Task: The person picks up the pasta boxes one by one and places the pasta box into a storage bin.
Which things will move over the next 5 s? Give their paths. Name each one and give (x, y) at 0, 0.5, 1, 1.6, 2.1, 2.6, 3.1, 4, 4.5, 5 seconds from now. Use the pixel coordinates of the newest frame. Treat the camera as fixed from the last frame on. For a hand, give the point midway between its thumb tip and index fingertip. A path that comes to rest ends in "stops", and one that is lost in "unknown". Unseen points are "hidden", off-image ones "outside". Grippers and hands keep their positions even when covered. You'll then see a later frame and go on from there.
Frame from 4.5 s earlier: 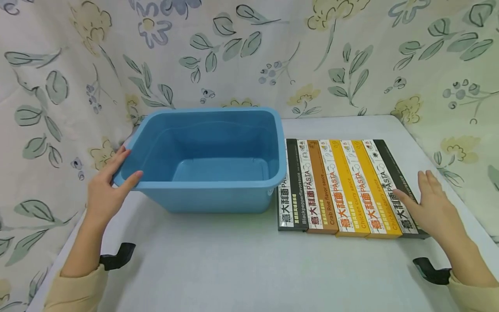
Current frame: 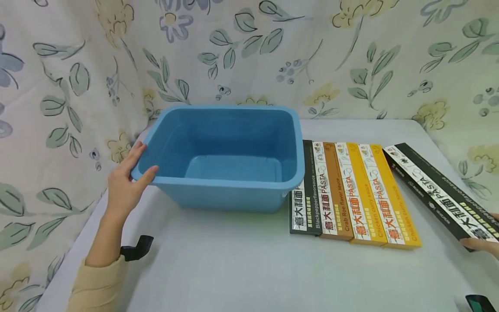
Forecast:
black pasta box: hidden hidden (432, 172) (411, 161) (394, 150) (362, 144) (322, 147) (286, 150) (261, 153) (246, 155)

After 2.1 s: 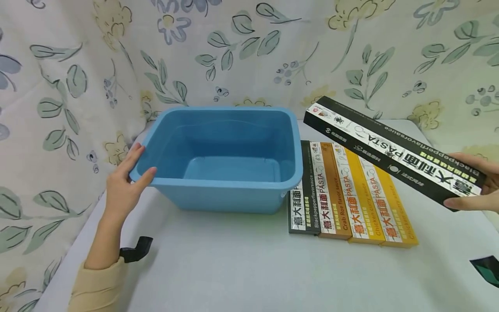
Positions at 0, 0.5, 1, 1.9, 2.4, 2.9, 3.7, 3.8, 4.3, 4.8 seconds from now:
black pasta box: (391, 149) (359, 143) (320, 147) (285, 149) (260, 152) (244, 155) (237, 163) (237, 164) (231, 170) (229, 172)
right hand: (449, 179) (418, 168) (381, 162) (343, 154) (311, 152) (289, 148) (263, 153) (262, 155) (252, 160) (250, 164)

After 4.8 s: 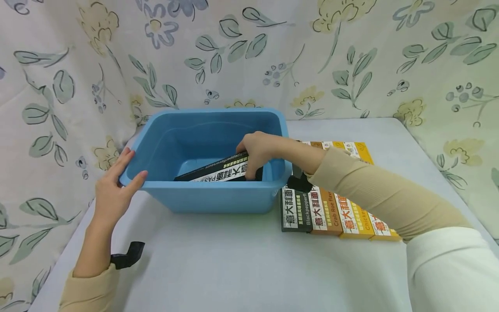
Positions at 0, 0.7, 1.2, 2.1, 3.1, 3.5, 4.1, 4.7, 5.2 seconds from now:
right hand: (240, 164) (243, 155) (254, 135) (294, 135) (324, 149) (336, 155) (350, 166) (371, 180) (386, 195)

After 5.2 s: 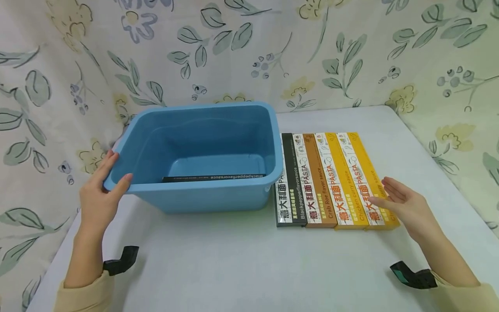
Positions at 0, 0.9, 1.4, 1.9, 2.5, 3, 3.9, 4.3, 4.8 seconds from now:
yellow pasta box: (366, 178) (370, 176) (369, 175) (373, 174) (378, 173) (381, 164) (368, 153) (356, 148) (346, 141)
right hand: (379, 186) (392, 201) (384, 206) (392, 201) (403, 196) (410, 191) (400, 179) (392, 174) (386, 167)

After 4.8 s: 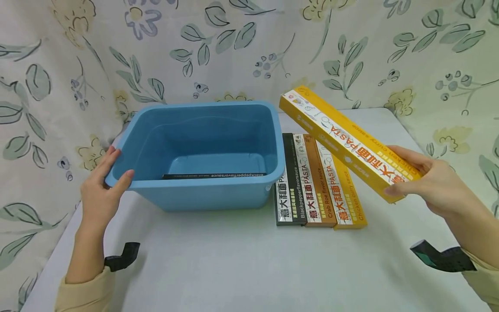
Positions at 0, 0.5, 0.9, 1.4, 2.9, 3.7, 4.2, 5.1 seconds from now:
yellow pasta box: (348, 141) (329, 141) (313, 143) (297, 141) (259, 139) (244, 145) (235, 149) (217, 152)
right hand: (386, 168) (373, 166) (362, 161) (347, 155) (294, 130) (263, 130) (251, 135) (239, 141)

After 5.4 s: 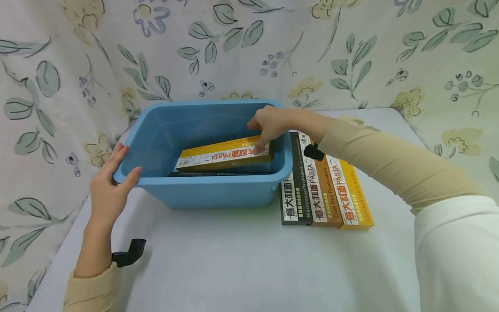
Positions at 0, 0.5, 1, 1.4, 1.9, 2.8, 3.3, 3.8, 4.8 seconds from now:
right hand: (248, 137) (253, 102) (271, 98) (291, 107) (315, 124) (364, 144) (364, 161) (365, 173) (351, 200)

